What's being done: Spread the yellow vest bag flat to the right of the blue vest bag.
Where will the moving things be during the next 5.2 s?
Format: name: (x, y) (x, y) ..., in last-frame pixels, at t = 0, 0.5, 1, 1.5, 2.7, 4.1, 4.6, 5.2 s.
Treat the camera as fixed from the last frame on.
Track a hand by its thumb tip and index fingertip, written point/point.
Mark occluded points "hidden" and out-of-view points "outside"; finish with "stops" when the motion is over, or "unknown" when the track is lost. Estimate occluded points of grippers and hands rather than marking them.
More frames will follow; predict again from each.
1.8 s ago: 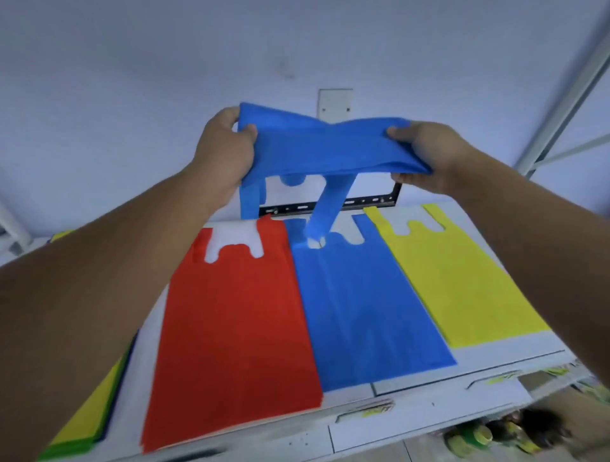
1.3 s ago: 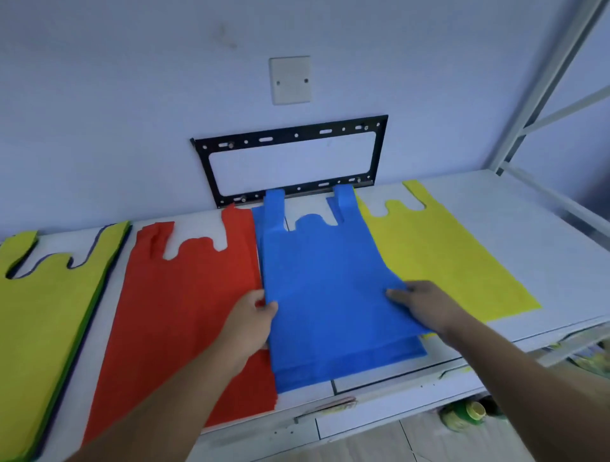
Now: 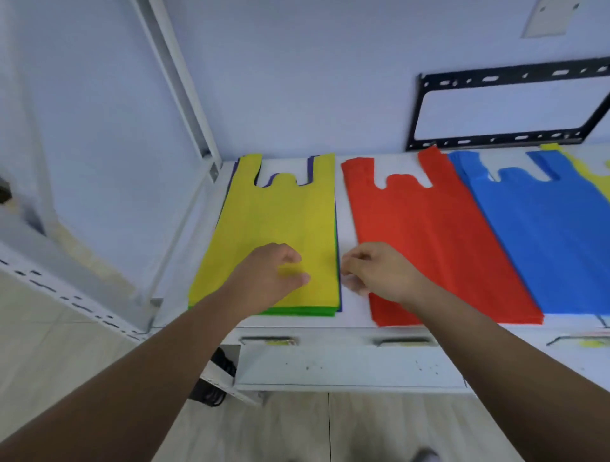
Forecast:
yellow vest bag: (276, 229) (273, 230) (267, 231) (262, 226) outside outside outside outside
left hand: (308, 275)/(300, 261) (304, 291)/(301, 276) (298, 276)/(290, 278) (251, 258)/(262, 289) outside outside outside (536, 242)/(529, 242)
right hand: (348, 267)/(353, 281) (348, 269)/(339, 263) (322, 253)/(315, 278) (321, 254)/(314, 260) outside outside outside outside/(609, 224)

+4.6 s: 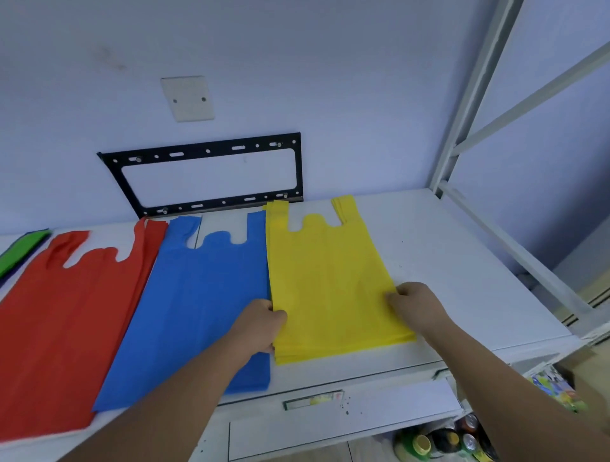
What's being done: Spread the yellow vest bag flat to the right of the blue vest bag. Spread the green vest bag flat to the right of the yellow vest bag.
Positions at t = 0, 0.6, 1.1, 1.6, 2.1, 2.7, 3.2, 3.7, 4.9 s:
yellow vest bag: (329, 281) (318, 273) stops
green vest bag: (19, 252) (19, 252) (19, 252) (19, 252) outside outside outside outside (374, 192)
left hand: (280, 317)/(283, 326) (96, 334)/(101, 333) outside outside outside outside outside outside (344, 159)/(351, 162)
right hand: (392, 299)/(402, 309) (186, 311)/(200, 299) outside outside outside outside outside outside (478, 185)/(454, 179)

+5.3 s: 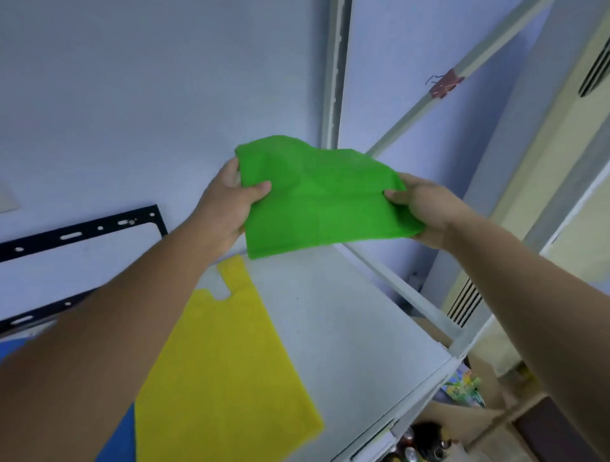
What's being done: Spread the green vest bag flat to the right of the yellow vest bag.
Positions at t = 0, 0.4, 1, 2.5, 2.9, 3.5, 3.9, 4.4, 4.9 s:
green vest bag: (319, 198) (364, 318) (403, 344) hidden hidden hidden hidden hidden hidden
left hand: (271, 190)/(263, 163) (304, 333)/(292, 322) (315, 362)/(292, 342) unknown
right hand: (388, 197)/(376, 182) (396, 323)/(397, 326) (411, 321)/(403, 302) outside unknown

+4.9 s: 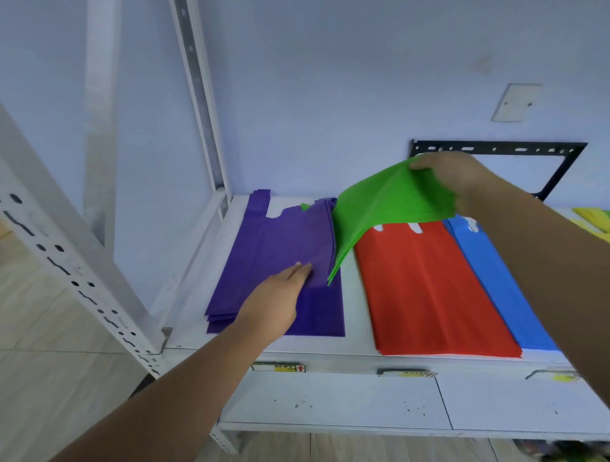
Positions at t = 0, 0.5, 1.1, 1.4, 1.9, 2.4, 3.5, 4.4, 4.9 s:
green vest bag: (386, 202) (422, 302) (448, 315) (485, 331) outside outside outside outside outside
left hand: (285, 295)/(308, 257) (300, 324)/(319, 291) (418, 365)/(389, 405) (413, 351)/(406, 391) (608, 310)/(608, 314) outside outside outside (568, 321)/(519, 301)
right hand: (403, 164)/(405, 173) (479, 322)/(482, 330) (511, 340)/(505, 345) (539, 348)/(530, 354) outside outside outside outside (585, 295)/(558, 270)

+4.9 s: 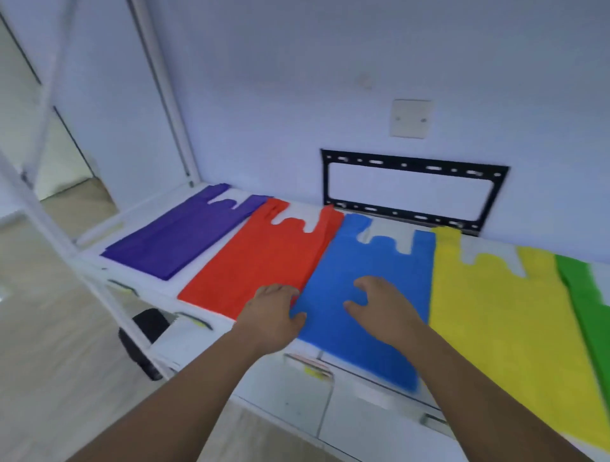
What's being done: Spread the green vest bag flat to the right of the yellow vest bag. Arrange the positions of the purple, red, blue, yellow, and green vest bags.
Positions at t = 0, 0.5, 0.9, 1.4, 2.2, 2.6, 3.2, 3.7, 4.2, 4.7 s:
stack of purple vest bags: (181, 233) (181, 233) (181, 233) (186, 240) (190, 248) (188, 246) (185, 232) (185, 235) (173, 230) (178, 225)
left hand: (305, 311)/(296, 291) (189, 273)/(190, 261) (174, 254)/(177, 242) (174, 255)/(183, 244) (198, 196)/(198, 193) (209, 200)/(204, 200) (205, 186)/(205, 183) (202, 195)/(194, 188) (200, 181)/(199, 174) (199, 204)/(201, 194)
right hand: (346, 298)/(358, 278) (244, 258)/(246, 256) (222, 225)/(229, 235) (227, 199)/(230, 202) (251, 205)/(252, 206) (245, 199)/(249, 198) (242, 191)/(260, 182) (230, 207)/(247, 198) (223, 213)/(241, 205) (217, 214)/(237, 204)

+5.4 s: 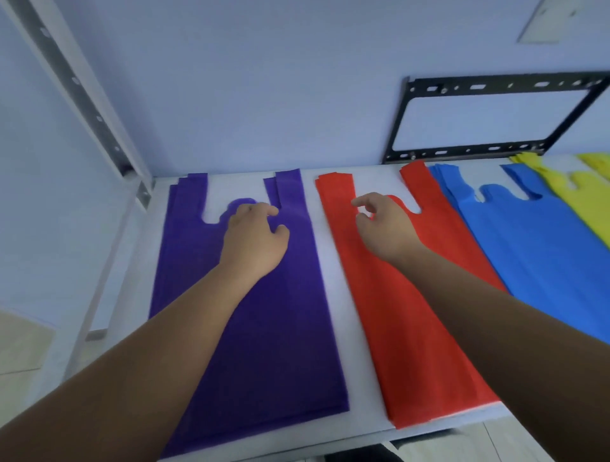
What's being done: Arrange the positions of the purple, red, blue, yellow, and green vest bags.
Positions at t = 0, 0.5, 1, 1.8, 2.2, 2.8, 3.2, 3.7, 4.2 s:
left hand: (281, 226)/(275, 208) (354, 204)/(331, 190) (352, 189)/(337, 189) (371, 226)/(345, 197) (373, 228)/(345, 196) (520, 239)/(493, 212) (564, 274)/(519, 224) outside outside
right hand: (362, 217)/(353, 205) (410, 206)/(399, 205) (373, 199)/(360, 201) (385, 226)/(394, 198) (414, 227)/(426, 202) (526, 226)/(524, 209) (531, 237)/(529, 208) outside outside

